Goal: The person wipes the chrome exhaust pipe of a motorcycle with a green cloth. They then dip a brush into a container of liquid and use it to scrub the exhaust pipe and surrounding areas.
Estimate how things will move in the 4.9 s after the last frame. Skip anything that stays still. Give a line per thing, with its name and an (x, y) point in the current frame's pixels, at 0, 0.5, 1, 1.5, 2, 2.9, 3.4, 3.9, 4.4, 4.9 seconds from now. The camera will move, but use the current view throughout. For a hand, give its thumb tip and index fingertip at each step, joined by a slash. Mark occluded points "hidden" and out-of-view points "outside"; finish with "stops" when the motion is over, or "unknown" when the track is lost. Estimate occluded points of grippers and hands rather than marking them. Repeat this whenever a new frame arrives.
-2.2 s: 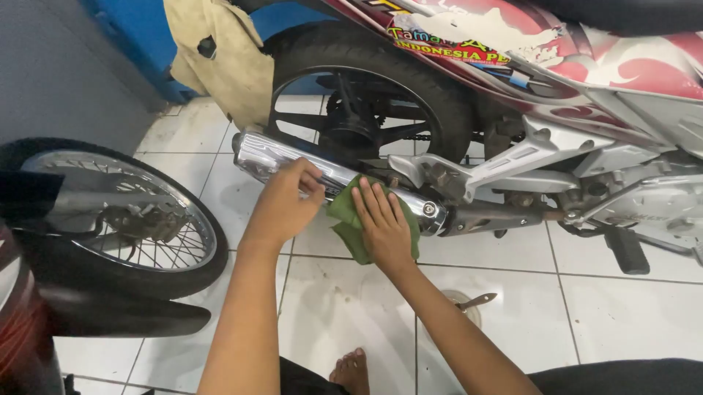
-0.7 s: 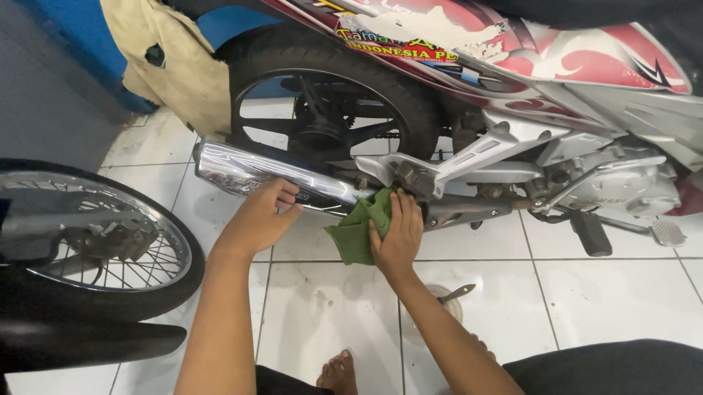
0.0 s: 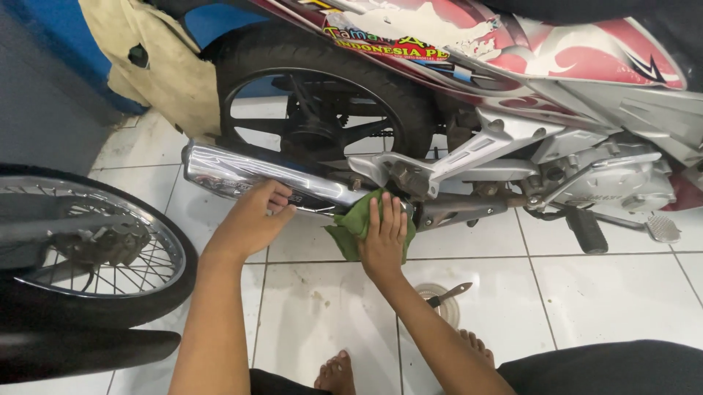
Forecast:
green cloth: (368, 227) (365, 226) (373, 225) (372, 230) (366, 232) (349, 224) (352, 224) (295, 220) (284, 209) (320, 219)
left hand: (291, 206)/(288, 194) (304, 231)/(297, 226) (258, 227)/(255, 216) (267, 212)/(262, 202) (264, 210)/(254, 203) (255, 213)/(250, 204) (254, 213)/(255, 204) (258, 219)/(259, 206) (212, 192)/(231, 187) (191, 186)/(224, 183)
right hand: (355, 226)/(372, 199) (359, 223)/(360, 199) (366, 228)/(380, 204) (373, 223)/(388, 200) (359, 227)/(345, 208) (333, 219)/(315, 200) (333, 220)/(319, 198) (265, 206)/(256, 167) (245, 193)/(239, 150) (290, 207)/(277, 171)

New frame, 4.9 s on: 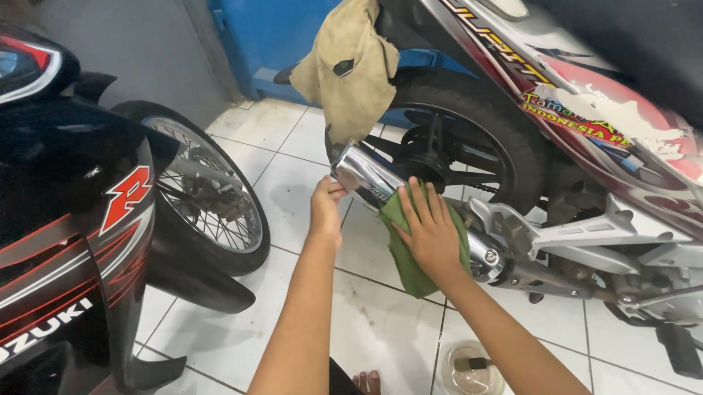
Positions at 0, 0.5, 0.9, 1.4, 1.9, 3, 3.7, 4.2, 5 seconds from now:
green cloth: (421, 241) (364, 197) (419, 238) (365, 202) (413, 233) (376, 207) (424, 241) (370, 203) (401, 226)
left hand: (325, 176)/(346, 182) (313, 171)/(345, 176) (315, 176)/(344, 184) (311, 172)/(336, 172) (321, 172)/(333, 175) (312, 168)/(337, 175) (317, 168)/(339, 177) (308, 165)/(333, 167) (316, 173)/(332, 171)
right hand: (394, 222)/(400, 188) (331, 173)/(330, 141) (387, 223)/(397, 186) (333, 177)/(339, 146) (384, 216)/(388, 181) (347, 184)/(349, 149) (400, 230)/(393, 203) (336, 176)/(332, 151) (370, 206)/(368, 173)

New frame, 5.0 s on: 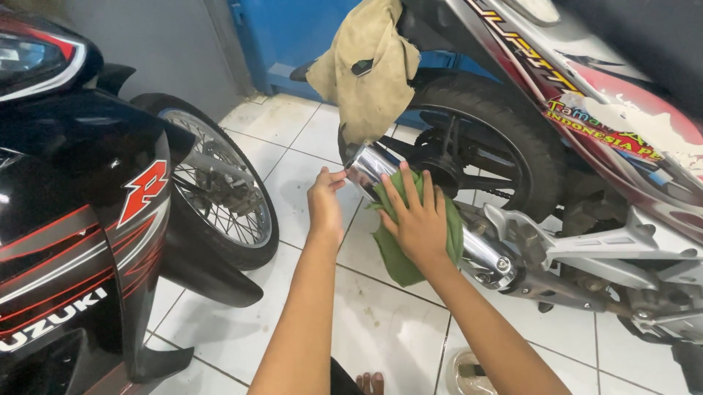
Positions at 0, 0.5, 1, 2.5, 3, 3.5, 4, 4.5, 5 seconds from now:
green cloth: (413, 230) (419, 235) (418, 232) (463, 271) (478, 287) (476, 279) (476, 296) (488, 288) (436, 293)
left hand: (329, 174)/(346, 172) (326, 176)/(343, 171) (328, 171)/(344, 169) (327, 172)/(338, 169) (328, 172)/(343, 171) (365, 191)/(352, 189) (430, 298)/(412, 290) (453, 316)/(438, 289) (429, 292)/(418, 274)
right hand: (382, 209)/(381, 176) (391, 220)/(396, 183) (388, 216)/(391, 186) (447, 253)/(435, 233) (473, 279)/(477, 257) (483, 275)/(501, 256) (488, 276)/(505, 255) (491, 276)/(508, 255) (455, 273)/(447, 263)

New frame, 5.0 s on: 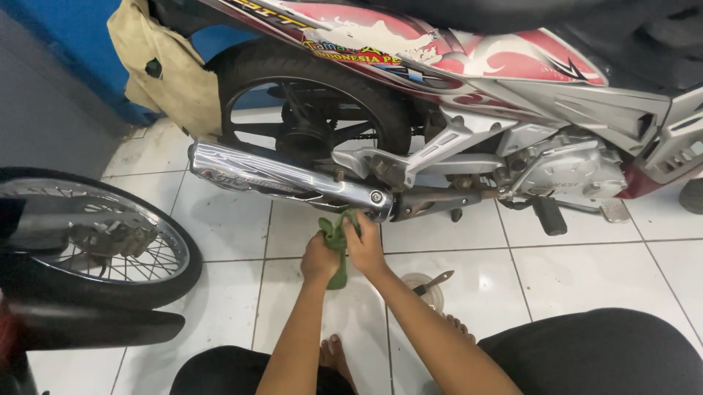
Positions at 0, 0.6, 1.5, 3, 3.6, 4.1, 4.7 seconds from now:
green cloth: (337, 244) (372, 297) (354, 291) (337, 317) stops
wooden-handled brush: (431, 283) (431, 283) (431, 283) (396, 277) (353, 252) (321, 238) (289, 235)
round clear plastic container: (417, 295) (417, 295) (417, 295) (393, 288) (347, 267) (317, 253) (305, 248)
left hand: (338, 245)/(327, 234) (361, 287)/(369, 279) (356, 306)/(360, 298) (379, 283)/(375, 280) (313, 265)/(319, 272) (292, 235)/(296, 256) (268, 227)/(291, 248)
right hand: (349, 219)/(340, 213) (368, 307)/(367, 304) (420, 343)/(436, 317) (408, 262)/(405, 268) (370, 240)/(366, 242) (343, 231)/(342, 222) (322, 226)/(333, 217)

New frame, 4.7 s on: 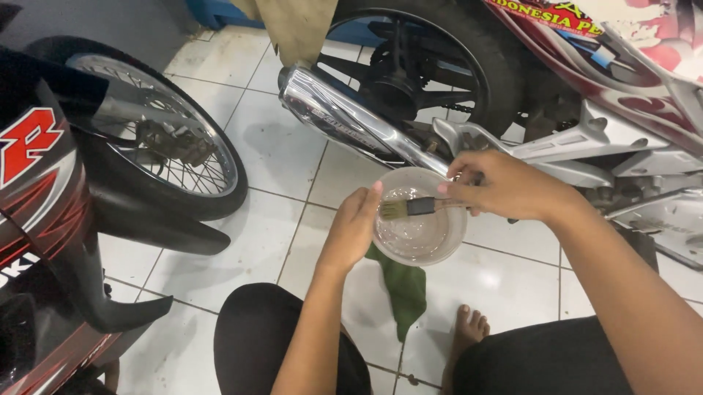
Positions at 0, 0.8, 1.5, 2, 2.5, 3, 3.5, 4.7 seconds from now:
wooden-handled brush: (433, 204) (437, 179) (443, 189) (436, 210) (440, 199) (433, 198) (448, 200) (436, 207)
left hand: (378, 181)/(387, 209) (370, 179)/(390, 196) (380, 179)/(391, 215) (377, 176)/(395, 194) (375, 175)/(396, 162) (379, 182)/(397, 205) (382, 183)/(397, 209) (379, 187)/(396, 216)
right hand: (443, 198)/(447, 189) (431, 185)/(419, 177) (450, 210)/(434, 193) (435, 212)/(419, 208) (445, 207)/(432, 195) (445, 213)/(427, 200) (444, 207)/(442, 198) (434, 218)/(439, 223)

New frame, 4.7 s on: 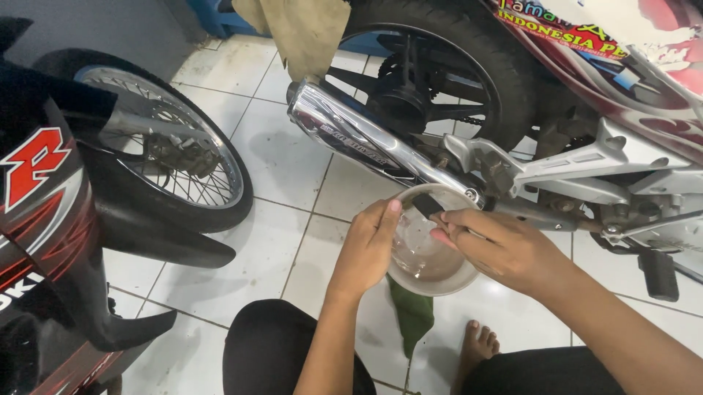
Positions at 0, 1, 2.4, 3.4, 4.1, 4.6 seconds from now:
wooden-handled brush: (445, 219) (447, 210) (457, 213) (337, 94) (332, 93) (325, 112)
round clear plastic container: (433, 240) (431, 238) (421, 229) (327, 229) (325, 235) (332, 238)
left hand: (390, 200)/(405, 230) (392, 198)/(391, 232) (374, 194)/(395, 218) (276, 196)/(287, 233) (274, 199)/(287, 234) (282, 200)/(287, 238)
right hand: (446, 233)/(452, 239) (476, 219)/(453, 233) (447, 224)/(445, 213) (335, 94)/(341, 87) (325, 96)/(327, 91) (321, 117)/(322, 112)

